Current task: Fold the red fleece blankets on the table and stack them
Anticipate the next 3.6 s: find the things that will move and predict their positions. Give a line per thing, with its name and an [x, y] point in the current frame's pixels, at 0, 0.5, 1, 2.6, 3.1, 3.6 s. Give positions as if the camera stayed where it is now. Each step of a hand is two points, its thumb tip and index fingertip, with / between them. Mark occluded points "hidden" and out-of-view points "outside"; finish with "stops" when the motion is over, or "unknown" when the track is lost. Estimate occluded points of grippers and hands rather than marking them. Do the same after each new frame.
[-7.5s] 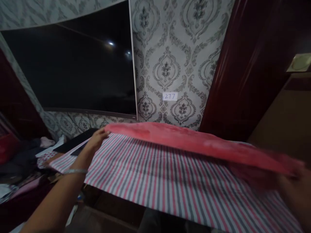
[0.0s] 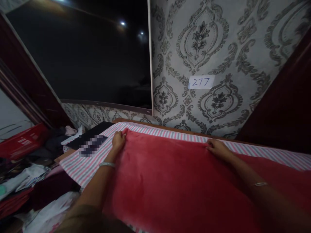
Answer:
red fleece blanket: [202, 188] [200, 185] [202, 186] [204, 173] [195, 180] [193, 191]
left hand: [125, 135]/[123, 137] [127, 138]/[126, 139] [124, 142]/[121, 147] unknown
right hand: [208, 147]/[209, 148] [205, 147]/[207, 148] [203, 150]/[207, 153] [202, 211]/[190, 185] [200, 215]/[182, 195] outside/[216, 219]

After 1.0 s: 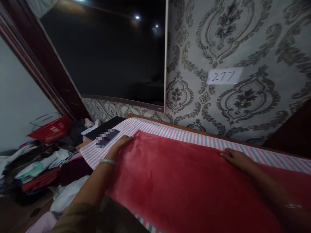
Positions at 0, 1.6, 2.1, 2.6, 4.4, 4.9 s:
red fleece blanket: [214, 191] [219, 178] [209, 184] [205, 196] [236, 184] [253, 182]
right hand: [218, 153]/[223, 156] [213, 217]/[201, 188] [211, 222]/[192, 197] outside/[231, 230] unknown

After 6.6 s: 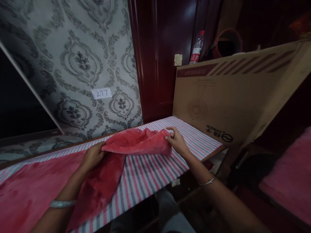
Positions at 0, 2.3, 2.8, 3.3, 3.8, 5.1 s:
red fleece blanket: [100, 170] [102, 130] [90, 157] [95, 165] [103, 164] [125, 158]
left hand: [104, 150]/[108, 147] [56, 119]/[60, 115] [57, 186]/[68, 171] unknown
right hand: [165, 137]/[164, 130] [180, 82]/[183, 80] [189, 136]/[189, 135] [194, 148]/[193, 147] [188, 142]/[185, 138] [166, 129]/[167, 130]

